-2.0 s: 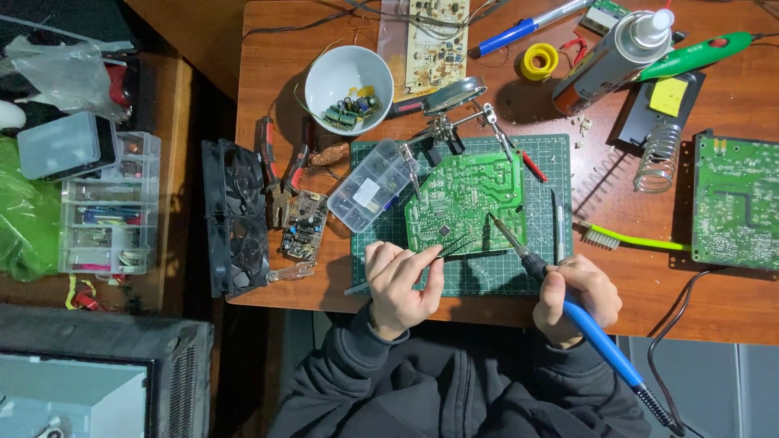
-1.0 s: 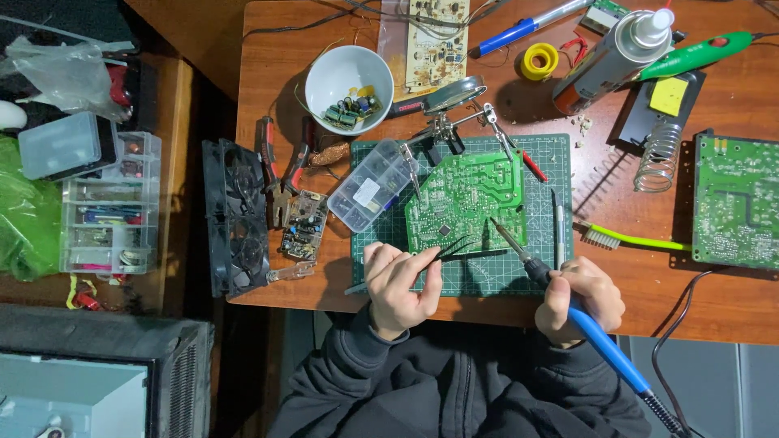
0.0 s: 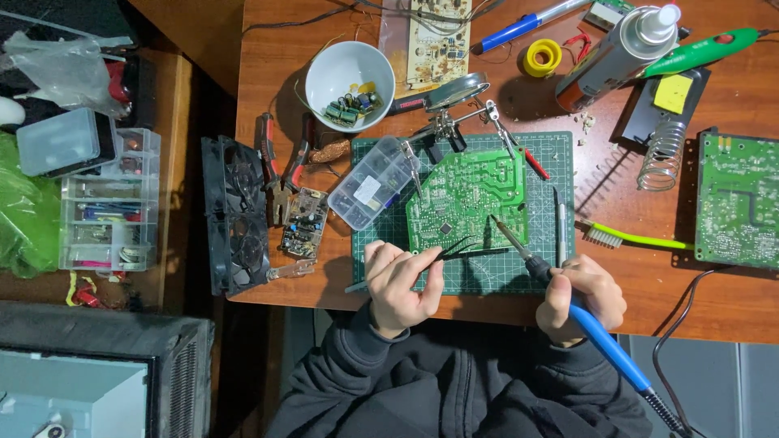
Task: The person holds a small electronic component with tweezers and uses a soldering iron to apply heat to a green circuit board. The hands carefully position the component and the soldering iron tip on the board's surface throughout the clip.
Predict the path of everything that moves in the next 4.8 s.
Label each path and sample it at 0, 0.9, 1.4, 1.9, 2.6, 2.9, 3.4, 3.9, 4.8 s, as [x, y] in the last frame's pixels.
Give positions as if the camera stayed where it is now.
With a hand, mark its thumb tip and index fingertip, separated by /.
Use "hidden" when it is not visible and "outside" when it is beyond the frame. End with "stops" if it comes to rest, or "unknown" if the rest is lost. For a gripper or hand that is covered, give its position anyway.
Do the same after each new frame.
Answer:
blue-handled soldering iron: [583, 318] [595, 308] [587, 307] [587, 307] [588, 302] [592, 304] stops
left hand: [439, 262]/[440, 250] [449, 272]/[452, 259] stops
right hand: [558, 270]/[552, 276] [578, 266]/[572, 275] [564, 266]/[561, 275] [566, 265]/[563, 276] [568, 262]/[564, 273] [574, 262]/[568, 273] stops

